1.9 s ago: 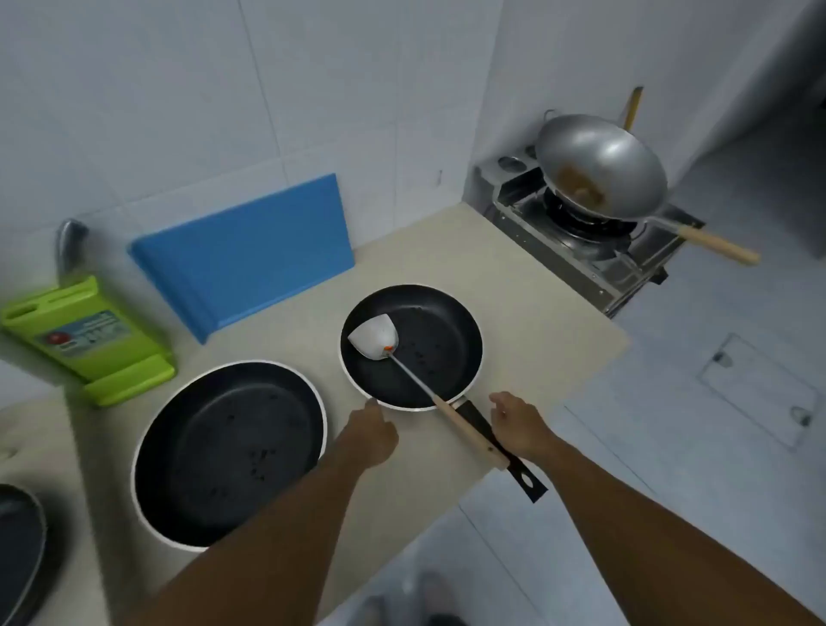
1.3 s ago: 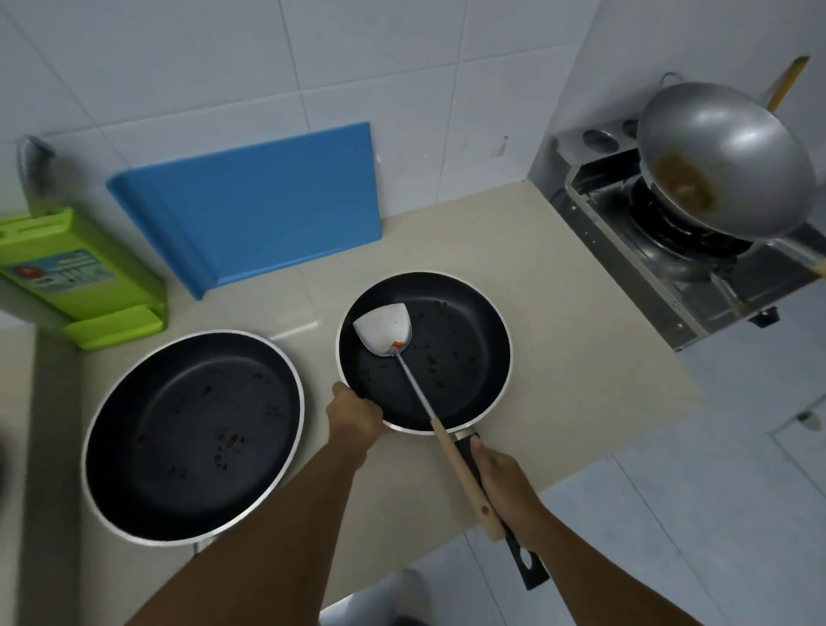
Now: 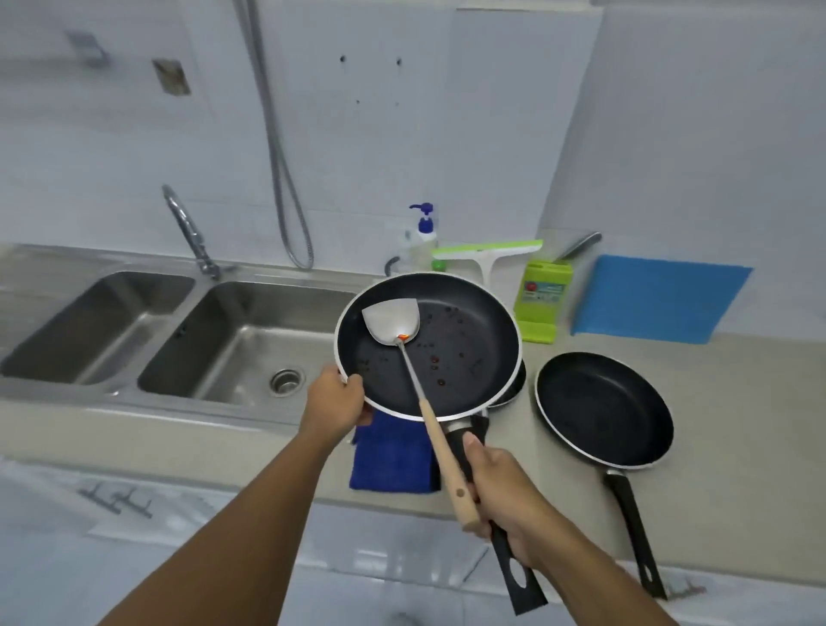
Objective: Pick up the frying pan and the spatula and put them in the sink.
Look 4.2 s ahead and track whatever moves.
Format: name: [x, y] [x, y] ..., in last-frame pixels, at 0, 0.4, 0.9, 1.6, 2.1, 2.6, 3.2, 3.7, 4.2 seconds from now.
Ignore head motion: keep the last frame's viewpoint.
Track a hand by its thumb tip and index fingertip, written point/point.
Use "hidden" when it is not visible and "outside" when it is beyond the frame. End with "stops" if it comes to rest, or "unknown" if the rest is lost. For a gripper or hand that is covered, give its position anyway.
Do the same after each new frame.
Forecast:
black frying pan with purple underside: [427, 346] [285, 307] [222, 275] [191, 276] [183, 285] [170, 283] [196, 291] stops
metal spatula with wooden handle: [421, 391] [281, 349] [230, 312] [198, 314] [197, 319] [197, 312] [330, 320] [326, 375] [315, 370]
left hand: [353, 379]/[354, 378] [217, 342]/[236, 346] [244, 321]/[260, 339] [198, 322]/[200, 334] [181, 342]/[181, 346] [170, 339]/[165, 345] [192, 346]/[191, 349] stops
right hand: [471, 431]/[453, 471] [316, 375]/[305, 408] [247, 332]/[225, 368] [261, 337]/[250, 335] [163, 299]/[184, 318] [187, 332]/[187, 340] [309, 342]/[309, 349] [302, 384]/[312, 389] [290, 332]/[298, 341]

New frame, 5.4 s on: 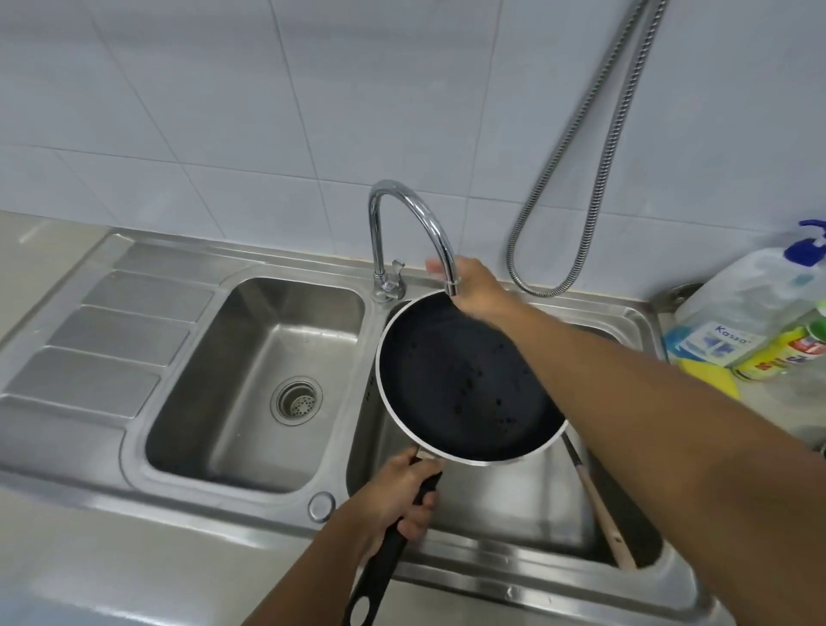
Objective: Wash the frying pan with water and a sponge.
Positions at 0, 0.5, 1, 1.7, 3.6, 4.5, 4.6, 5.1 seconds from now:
black frying pan with purple underside: [469, 381] [460, 381] [474, 375] [503, 368] [470, 371] [483, 356] [488, 361] [498, 371]
yellow sponge: [710, 378] [710, 378] [710, 378] [700, 397] [417, 273] [506, 409] [529, 385] [424, 354]
chrome faucet lever: [396, 272] [389, 283] [395, 291] [395, 291] [396, 275] stops
left hand: [442, 464]/[434, 475] [433, 465]/[427, 474] [452, 461]/[445, 467] [494, 456]/[487, 462] [446, 449]/[445, 451] [463, 449]/[456, 457] [466, 455]/[461, 463] [467, 461]/[465, 459]
right hand: [448, 287]/[435, 278] [431, 292]/[389, 282] [558, 304]/[533, 290] [693, 415]/[720, 406] [424, 283]/[425, 255] [506, 423]/[505, 419] [529, 393]/[526, 391] [433, 372]/[419, 356]

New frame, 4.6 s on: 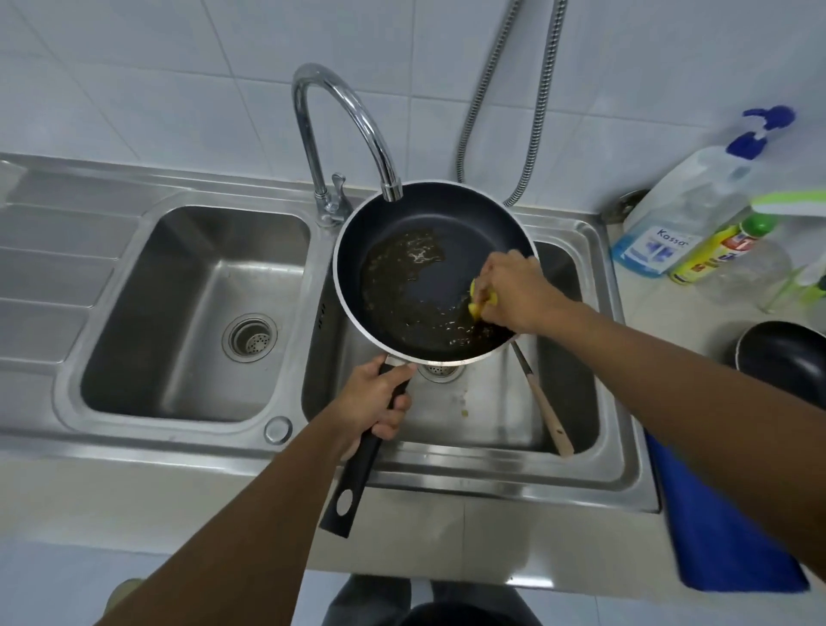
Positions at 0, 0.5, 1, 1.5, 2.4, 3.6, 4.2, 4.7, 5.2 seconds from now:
black frying pan with purple underside: [435, 272] [446, 283] [455, 287] [431, 278] [452, 282] [442, 287] [435, 283] [445, 272] [457, 278]
yellow sponge: [480, 299] [374, 273] [397, 246] [470, 299] [479, 332] [438, 235] [444, 272] [418, 268] [391, 267]
left hand: [416, 366]/[412, 375] [418, 372]/[416, 371] [429, 379]/[427, 377] [419, 369]/[410, 374] [438, 373]/[432, 376] [413, 376]/[414, 362] [413, 370]/[411, 359] [423, 362]/[418, 360] [428, 367]/[423, 366]
right hand: [480, 304]/[476, 304] [382, 290]/[368, 276] [398, 243]/[395, 235] [478, 302]/[481, 300] [472, 340]/[473, 328] [442, 253]/[442, 233] [451, 285]/[450, 268] [417, 268]/[431, 282] [393, 289]/[380, 273]

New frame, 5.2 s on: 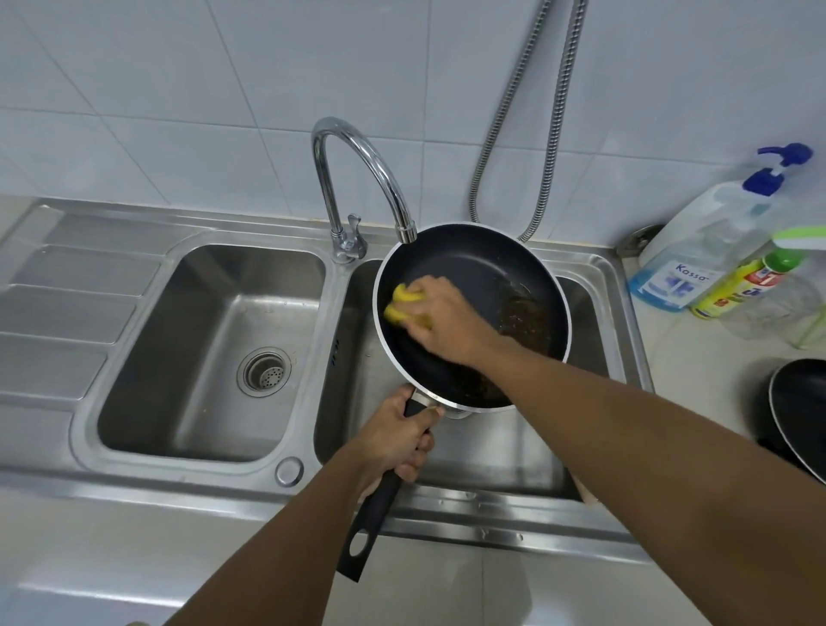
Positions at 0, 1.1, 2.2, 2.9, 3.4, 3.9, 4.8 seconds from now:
black frying pan with purple underside: [472, 316] [490, 309] [454, 337] [452, 334] [441, 327] [427, 309] [444, 317]
yellow sponge: [405, 306] [657, 348] hidden hidden [671, 354] stops
chrome faucet lever: [354, 230] [354, 230] [354, 230] [350, 247] stops
left hand: [443, 408]/[438, 407] [476, 404]/[469, 405] [442, 423]/[439, 430] [433, 418]/[430, 420] [425, 413]/[424, 407] [411, 396]/[412, 390] [425, 404]/[424, 397]
right hand: [407, 327]/[394, 310] [641, 336]/[661, 336] [400, 240]/[384, 227] [409, 262]/[351, 247] [444, 296]/[429, 291] [404, 359]/[437, 328] [452, 359]/[463, 319]

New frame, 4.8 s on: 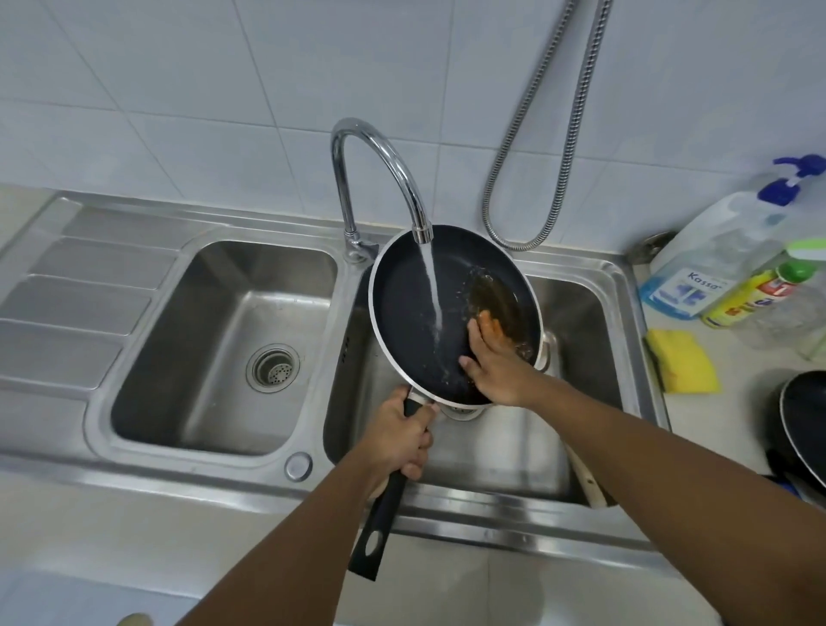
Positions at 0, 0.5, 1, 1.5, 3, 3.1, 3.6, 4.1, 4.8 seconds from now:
black frying pan with purple underside: [456, 318] [441, 315] [444, 323] [447, 340] [425, 302] [422, 309] [442, 339] [448, 345] [451, 326]
chrome faucet lever: [369, 249] [369, 249] [369, 249] [369, 249] [369, 249] [369, 249] [369, 249] [364, 238] [367, 229]
left hand: [435, 404]/[434, 397] [421, 399]/[421, 395] [417, 406]/[418, 398] [417, 425]/[418, 422] [402, 393]/[396, 372] [402, 398]/[398, 376] [418, 420]/[419, 418] [420, 419]/[419, 419] [412, 407]/[415, 393]
right hand: [462, 360]/[473, 321] [407, 369]/[395, 336] [450, 351]/[471, 328] [384, 359]/[377, 319] [484, 382]/[469, 368] [484, 366]/[468, 355] [414, 264]/[397, 247] [407, 235]/[361, 219] [421, 354]/[453, 344]

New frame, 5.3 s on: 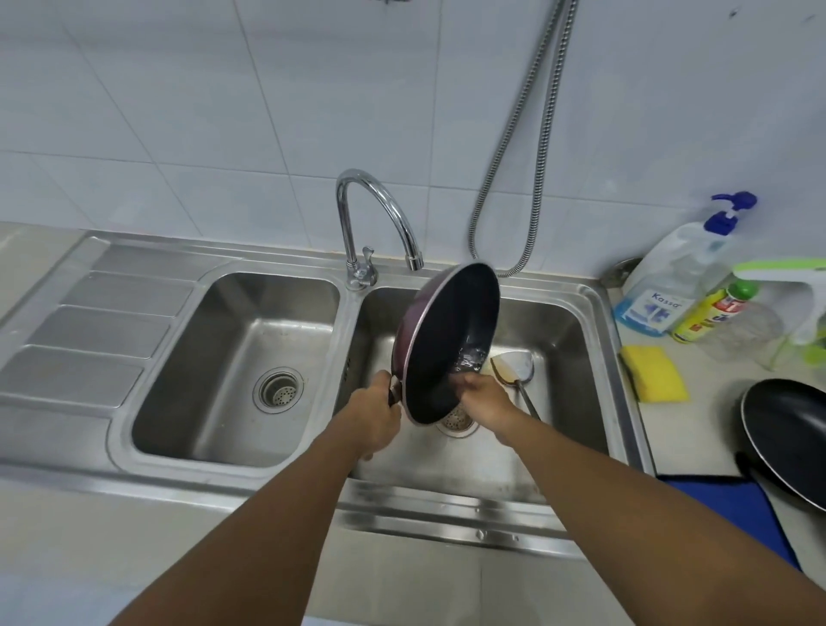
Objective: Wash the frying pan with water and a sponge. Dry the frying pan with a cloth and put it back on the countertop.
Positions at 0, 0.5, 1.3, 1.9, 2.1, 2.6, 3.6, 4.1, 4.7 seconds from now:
black frying pan with purple underside: [447, 342] [475, 355] [460, 355] [499, 377] [523, 397] [579, 422] [574, 395] [592, 366] [630, 357]
blue cloth with black trim: [736, 516] [736, 516] [736, 516] [736, 516] [736, 516] [708, 527] [521, 394] [593, 413] [569, 324]
left hand: [397, 400]/[393, 380] [411, 411]/[414, 382] [445, 439]/[440, 446] [480, 463]/[476, 467] [505, 487]/[504, 495] [559, 527]/[553, 529] [515, 492]/[512, 470] [532, 461]/[522, 451] [562, 463]/[560, 434]
right hand: [459, 390]/[443, 379] [489, 408]/[475, 393] [522, 404]/[540, 370] [645, 425]/[639, 403] [689, 522]/[718, 498] [713, 548]/[724, 511] [505, 429]/[488, 394] [607, 459]/[568, 425] [557, 373]/[542, 326]

